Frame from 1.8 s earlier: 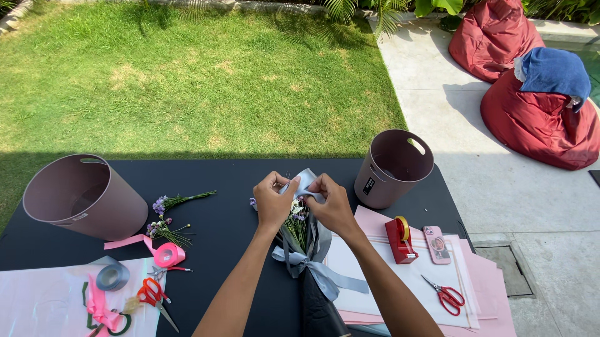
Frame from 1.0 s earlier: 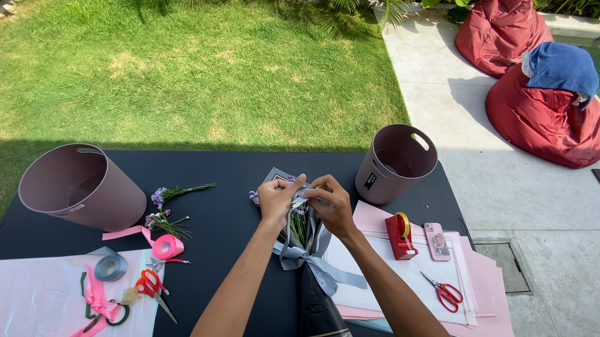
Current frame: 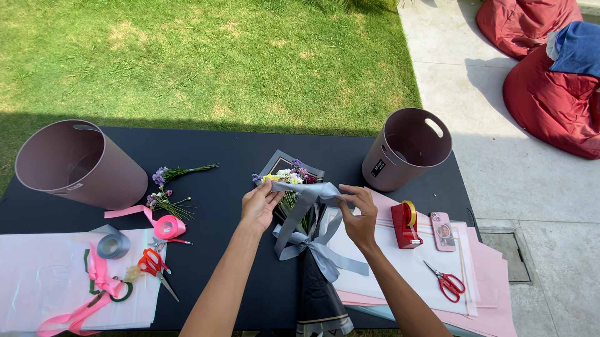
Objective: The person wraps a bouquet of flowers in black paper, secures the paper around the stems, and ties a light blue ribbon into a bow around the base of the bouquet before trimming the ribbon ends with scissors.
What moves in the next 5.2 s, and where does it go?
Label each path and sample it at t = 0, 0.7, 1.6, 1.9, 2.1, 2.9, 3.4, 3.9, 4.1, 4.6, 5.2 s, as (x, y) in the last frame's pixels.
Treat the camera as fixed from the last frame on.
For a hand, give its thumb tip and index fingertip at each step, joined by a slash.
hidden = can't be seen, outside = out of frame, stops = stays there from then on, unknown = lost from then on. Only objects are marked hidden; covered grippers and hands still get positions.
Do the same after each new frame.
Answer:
light blue satin ribbon: (309, 192) (304, 233) (308, 241) (306, 241) (303, 243) (304, 242) (304, 241) (305, 233) stops
left hand: (269, 176)/(273, 182) (238, 264)/(226, 263) (272, 251)/(273, 253) (258, 276)/(259, 276) (245, 296)/(243, 282) (288, 253)/(288, 256) (281, 252)/(281, 257) (292, 239)/(293, 243) (298, 232)/(301, 234) (300, 223)/(293, 222) (297, 222)/(301, 228)
right hand: (338, 196)/(335, 197) (352, 217)/(380, 206) (371, 211)/(367, 208) (378, 209)/(373, 205) (364, 219)/(358, 213) (325, 235)/(322, 235) (331, 227)/(332, 230) (335, 225)/(337, 228) (331, 207)/(332, 211) (301, 219)/(298, 217) (310, 218)/(309, 221)

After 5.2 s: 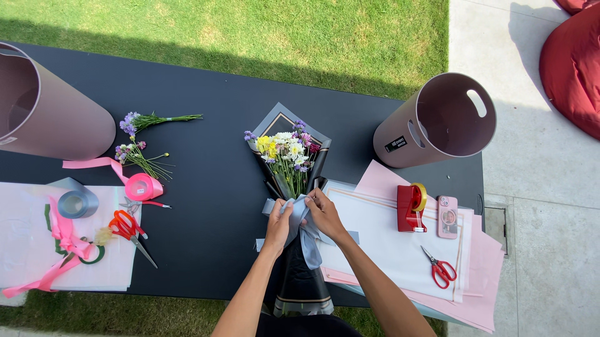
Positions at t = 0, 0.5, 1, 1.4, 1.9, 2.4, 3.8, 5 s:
left hand: (292, 203)/(295, 210) (289, 208)/(288, 219) (286, 210)/(284, 217) (287, 209)/(284, 217) (299, 216)/(294, 224) (294, 208)/(290, 215) (259, 244)/(259, 253) (267, 242)/(263, 240)
right hand: (307, 199)/(305, 202) (305, 207)/(304, 217) (306, 219)/(310, 204) (295, 217)/(308, 201) (310, 206)/(319, 196) (303, 225)/(304, 225) (336, 191)/(336, 194) (325, 233)/(323, 227)

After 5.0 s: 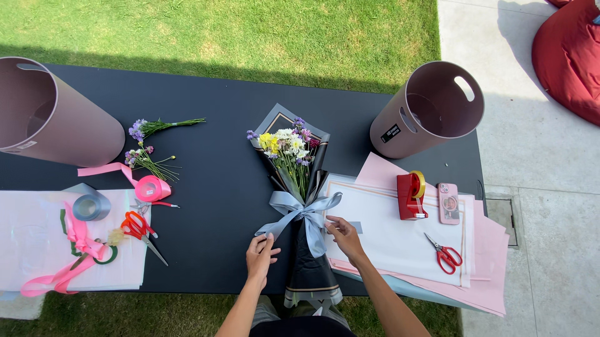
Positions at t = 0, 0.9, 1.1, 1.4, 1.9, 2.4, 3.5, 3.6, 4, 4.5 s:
small red-handled scissors: (443, 254) (443, 254) (443, 253) (439, 255) (406, 256) (364, 263) (365, 254) stops
left hand: (271, 234)/(267, 234) (287, 252)/(287, 250) (340, 240)/(339, 237) (347, 236)/(345, 222) (349, 243)/(347, 238) (357, 236)/(355, 237) (367, 242)/(360, 245) (365, 242)/(357, 244) (363, 239)/(357, 242) (366, 238)/(360, 241)
right hand: (326, 223)/(325, 218) (436, 267)/(449, 252) (443, 267)/(448, 257) (436, 271)/(443, 262) (391, 260)/(393, 258) (355, 262)/(347, 266) (350, 252)/(348, 260) stops

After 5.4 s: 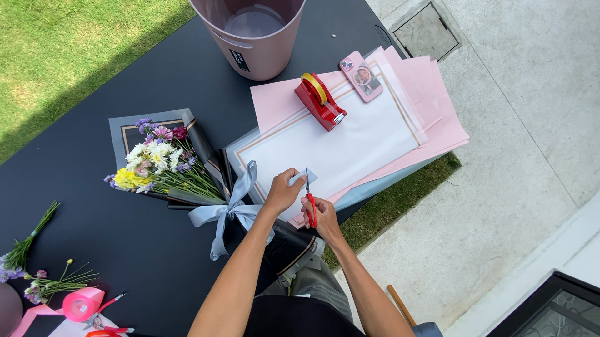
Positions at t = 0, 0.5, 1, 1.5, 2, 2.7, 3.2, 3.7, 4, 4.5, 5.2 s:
small red-handled scissors: (309, 198) (309, 197) (322, 183) (330, 180) (326, 186) (326, 186) (326, 186) (326, 186) (326, 186) (331, 176) (267, 251)
small light blue ribbon offcut: hidden hidden (313, 155) (313, 155) (310, 160) (185, 333) hidden hidden hidden hidden hidden
left hand: (304, 177)/(304, 185) (304, 175)/(304, 182) (296, 172)/(299, 174) (278, 204)/(275, 183) (264, 261)/(265, 252) (211, 298)/(218, 293) outside/(102, 332) (129, 328)/(123, 322) (215, 284)/(205, 268) (230, 244)/(226, 247) (224, 255)/(229, 254)
right hand: (300, 199)/(302, 210) (300, 197)/(303, 210) (320, 195)/(326, 189) (338, 190)/(343, 181) (309, 159)/(315, 152) (216, 297)/(212, 295) outside/(178, 336) (200, 317)/(199, 312) (272, 247)/(269, 241) (342, 190)/(345, 177) (261, 260)/(261, 269)

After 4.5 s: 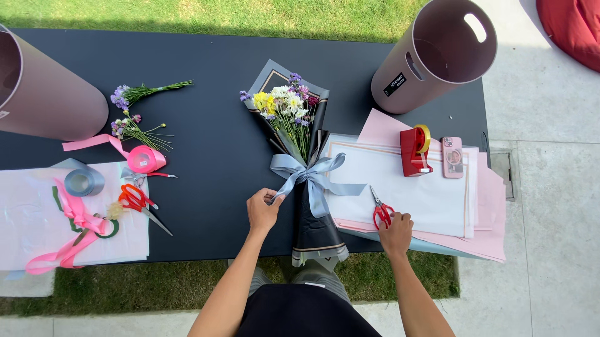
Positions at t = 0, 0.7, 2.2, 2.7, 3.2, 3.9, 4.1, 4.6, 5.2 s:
small red-handled scissors: (381, 209) (317, 217) (284, 220) (284, 218) (283, 215) (282, 211) (283, 210) (286, 202) (232, 217)
small light blue ribbon offcut: hidden hidden hidden hidden hidden hidden hidden (227, 197) (162, 191)
left hand: (284, 197)/(278, 197) (274, 201)/(274, 204) (278, 202)/(278, 204) (278, 200)/(280, 203) (278, 200)/(279, 202) (277, 199)/(279, 202) (274, 199)/(277, 201) (225, 204)/(225, 203) (159, 197)/(160, 196)
right hand: (384, 224)/(392, 216) (316, 218)/(304, 227) (272, 218)/(280, 233) (273, 210)/(279, 231) (272, 211)/(279, 229) (271, 207)/(277, 225) (272, 206)/(278, 224) (274, 200)/(277, 214) (218, 218)/(224, 230)

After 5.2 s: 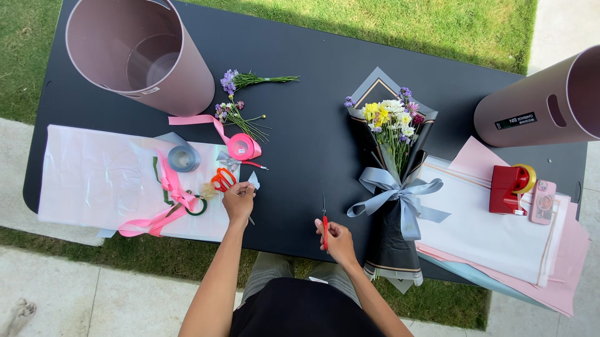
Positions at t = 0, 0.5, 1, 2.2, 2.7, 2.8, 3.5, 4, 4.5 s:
small red-handled scissors: (324, 223) (362, 242) (386, 246) (454, 240) (457, 236) (456, 236) (459, 237) stops
left hand: (251, 187)/(250, 184) (355, 214)/(351, 209) (367, 210)/(363, 208) (394, 201)/(389, 197) (430, 210)/(426, 195) (434, 204)/(433, 178) (390, 216)/(391, 207) (347, 196)/(345, 176) (313, 238)/(314, 227)
right hand: (315, 222)/(316, 235) (357, 235)/(348, 247) (379, 242)/(376, 258) (447, 245)/(448, 251) (453, 244)/(464, 241) (452, 245)/(465, 242) (453, 246)/(467, 242) (448, 253)/(459, 247) (373, 196)/(390, 201)

